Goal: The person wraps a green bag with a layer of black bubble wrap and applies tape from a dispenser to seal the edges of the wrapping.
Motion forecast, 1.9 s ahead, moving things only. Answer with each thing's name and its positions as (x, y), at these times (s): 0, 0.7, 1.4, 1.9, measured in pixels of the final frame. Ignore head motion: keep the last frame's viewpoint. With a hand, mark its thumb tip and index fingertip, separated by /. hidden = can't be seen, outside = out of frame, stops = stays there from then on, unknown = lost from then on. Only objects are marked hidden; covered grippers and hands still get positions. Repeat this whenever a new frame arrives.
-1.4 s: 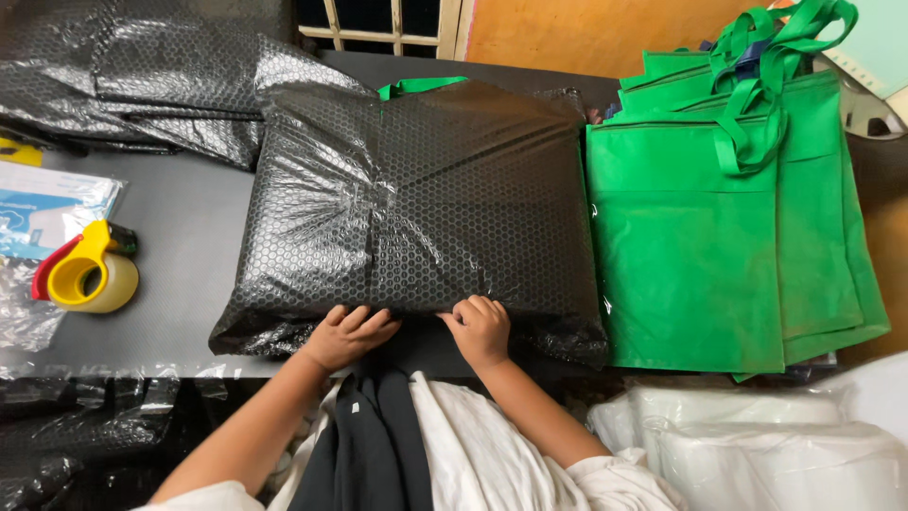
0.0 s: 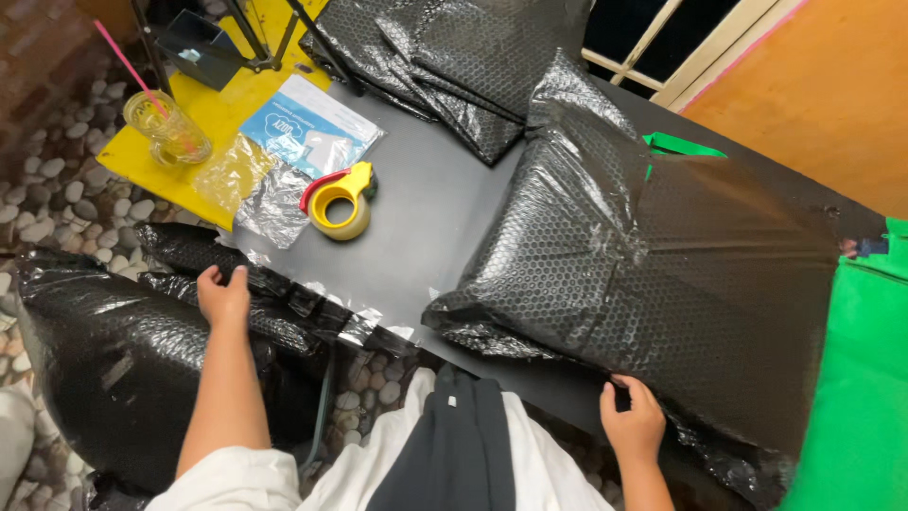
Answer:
strip of clear tape: hidden (247, 264) (506, 377) (611, 394)
left hand: (240, 267)/(216, 268) (240, 263)/(243, 267) (483, 386)/(489, 372) (599, 395)/(608, 386)
right hand: (614, 388)/(616, 378) (612, 390)/(612, 381) (606, 411)/(613, 382) (614, 399)/(623, 397)

